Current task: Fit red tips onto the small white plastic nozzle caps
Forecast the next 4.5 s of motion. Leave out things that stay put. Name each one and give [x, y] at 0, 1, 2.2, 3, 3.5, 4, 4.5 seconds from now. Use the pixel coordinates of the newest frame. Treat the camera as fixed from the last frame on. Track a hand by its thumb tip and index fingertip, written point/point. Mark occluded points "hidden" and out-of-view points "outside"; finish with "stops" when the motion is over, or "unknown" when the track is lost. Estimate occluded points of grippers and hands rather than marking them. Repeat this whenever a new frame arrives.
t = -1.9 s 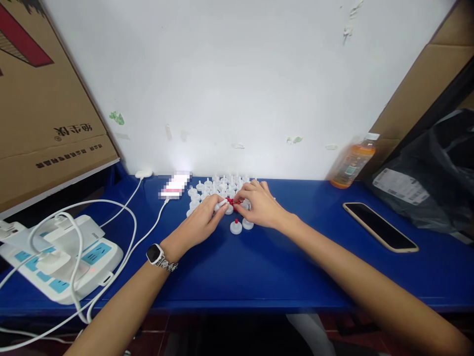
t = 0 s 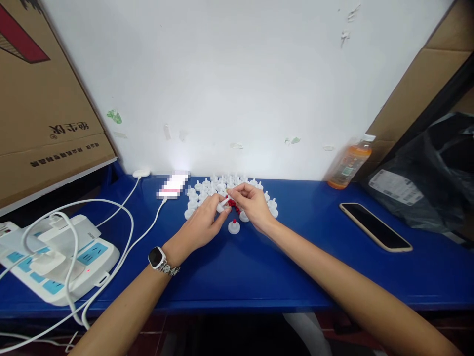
white plastic nozzle cap: [223, 205] [246, 215] [241, 225] stops
white plastic nozzle cap: hidden [213, 206] [218, 201] [224, 207] [225, 208] [251, 213] [251, 223]
left hand: [230, 210]/[228, 207] [228, 205]/[229, 197] [222, 203]/[223, 198] [229, 212]/[231, 199] [231, 214]/[233, 193] [226, 204]/[230, 201] [217, 201]/[218, 203]
right hand: [228, 190]/[233, 196] [244, 210]/[251, 209] [230, 201]/[232, 207] [230, 199]/[232, 199] [229, 200]/[233, 202] [252, 209]/[256, 210] [243, 205]/[245, 207]

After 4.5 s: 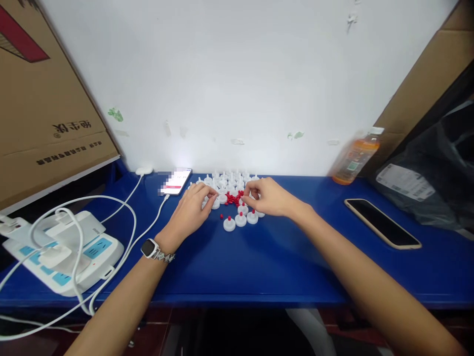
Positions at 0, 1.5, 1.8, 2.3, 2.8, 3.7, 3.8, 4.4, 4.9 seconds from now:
white plastic nozzle cap: [215, 203] [209, 199] [210, 199] [220, 202] [224, 208] [223, 214] stops
small red tip: [221, 217] [219, 215] [220, 211] [222, 201] [221, 204] [220, 209] stops
left hand: [217, 197]/[218, 199] [213, 201]/[210, 204] [215, 201]/[212, 204] [226, 208]/[227, 196] [223, 206]/[221, 198] [217, 200]/[216, 193] [219, 200]/[219, 196] [223, 202]/[222, 201] [223, 203]/[221, 204]
right hand: [243, 201]/[245, 203] [221, 218]/[224, 217] [221, 204]/[223, 205] [219, 193]/[228, 200] [225, 199]/[226, 204] [217, 188]/[217, 192] [221, 191]/[223, 197] [236, 213]/[241, 215] [235, 211]/[237, 209]

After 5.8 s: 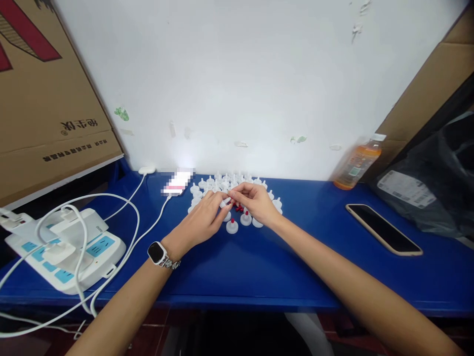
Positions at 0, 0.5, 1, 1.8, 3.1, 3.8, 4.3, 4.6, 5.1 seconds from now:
white plastic nozzle cap: [224, 202] [221, 197] [214, 198] hidden hidden hidden hidden hidden hidden
white plastic nozzle cap: hidden hidden hidden [221, 199] [225, 203] [234, 202] [231, 194] hidden hidden
left hand: [231, 207]/[231, 202] [227, 203]/[224, 180] [207, 190]/[211, 188] [227, 203]/[226, 198] [232, 208]/[231, 193] [228, 202]/[226, 180] [212, 191]/[216, 191] [215, 194]/[218, 194] [206, 190]/[209, 190]
right hand: [230, 193]/[232, 196] [223, 188]/[233, 192] [216, 195]/[218, 193] [237, 207]/[241, 209] [230, 195]/[233, 198] [234, 197]/[239, 202] [229, 189]/[231, 192] [226, 189]/[228, 189] [218, 188]/[218, 190]

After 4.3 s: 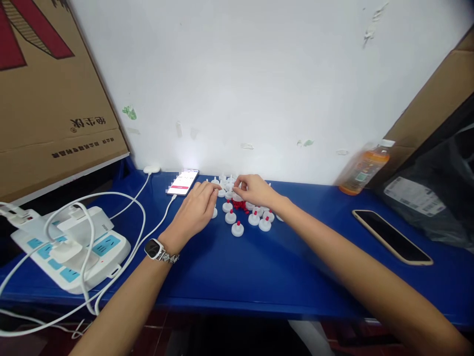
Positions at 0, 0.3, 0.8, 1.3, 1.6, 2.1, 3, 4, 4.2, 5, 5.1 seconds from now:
white plastic nozzle cap: hidden hidden hidden hidden hidden [216, 196] [214, 193] [217, 196] [221, 198] [232, 203] [239, 208]
left hand: [220, 193]/[224, 193] [223, 196]/[225, 197] [214, 192]/[216, 191] [215, 194]/[217, 195] [217, 195]/[218, 193] [223, 198]/[223, 193] [221, 198]/[217, 192] [223, 202]/[221, 194] [225, 204]/[225, 197] [241, 213]/[235, 199] [233, 206]/[229, 190]
right hand: [235, 191]/[237, 194] [232, 191]/[234, 191] [224, 190]/[224, 192] [222, 194]/[224, 194] [230, 188]/[230, 188] [230, 188]/[231, 190] [233, 189]/[231, 190] [231, 199]/[232, 201] [233, 192]/[234, 192] [234, 197]/[240, 202] [239, 204]/[244, 208]

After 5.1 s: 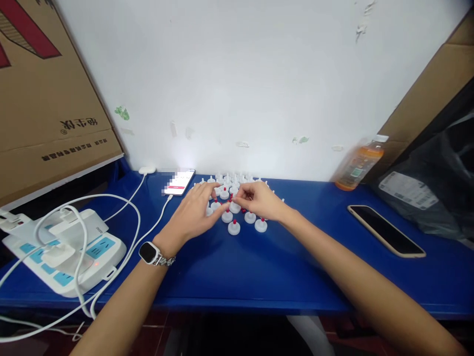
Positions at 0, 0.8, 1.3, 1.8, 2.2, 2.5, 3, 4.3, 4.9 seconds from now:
white plastic nozzle cap: hidden hidden [209, 195] [211, 194] [218, 198] [220, 200] [223, 194] stops
left hand: [228, 205]/[224, 189] [207, 192]/[208, 194] [216, 197]/[215, 193] [216, 198]/[215, 197] [226, 203]/[222, 200] [228, 205]/[226, 201] [227, 203]/[221, 181] [225, 201]/[224, 193] [230, 206]/[229, 198]
right hand: [234, 203]/[239, 207] [217, 188]/[220, 186] [220, 188]/[220, 193] [223, 202]/[224, 204] [222, 187]/[225, 187] [223, 194]/[233, 194] [226, 192]/[232, 192] [233, 192]/[232, 196] [237, 195]/[237, 196]

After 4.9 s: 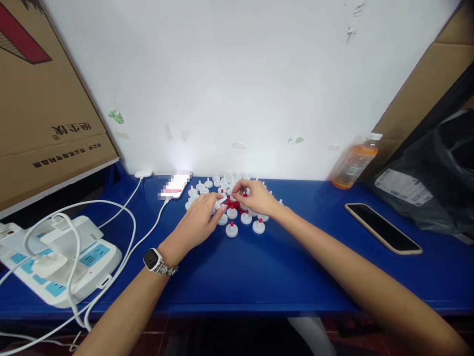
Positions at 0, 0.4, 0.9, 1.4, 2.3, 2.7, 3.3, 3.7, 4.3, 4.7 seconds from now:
white nozzle cap with red tip: [231, 230] [231, 230] [231, 230] [231, 230] [231, 230] [231, 230] [231, 230] [230, 225] [225, 222] [225, 222]
white plastic nozzle cap: [220, 203] [220, 203] [215, 185] [216, 184] [215, 179] [215, 180] hidden hidden hidden hidden
left hand: [226, 208]/[225, 200] [227, 208]/[227, 200] [219, 200]/[211, 177] [209, 197]/[208, 196] [210, 203]/[212, 205] [213, 195]/[215, 196] [234, 209]/[230, 207] [235, 221]/[231, 217] [227, 205]/[226, 208] [227, 200]/[225, 188]
right hand: [234, 196]/[233, 197] [226, 197]/[228, 197] [219, 181]/[225, 183] [213, 190]/[212, 187] [212, 185]/[212, 179] [215, 181]/[215, 179] [247, 199]/[249, 202] [245, 215]/[245, 215] [235, 192]/[238, 193] [230, 186]/[230, 189]

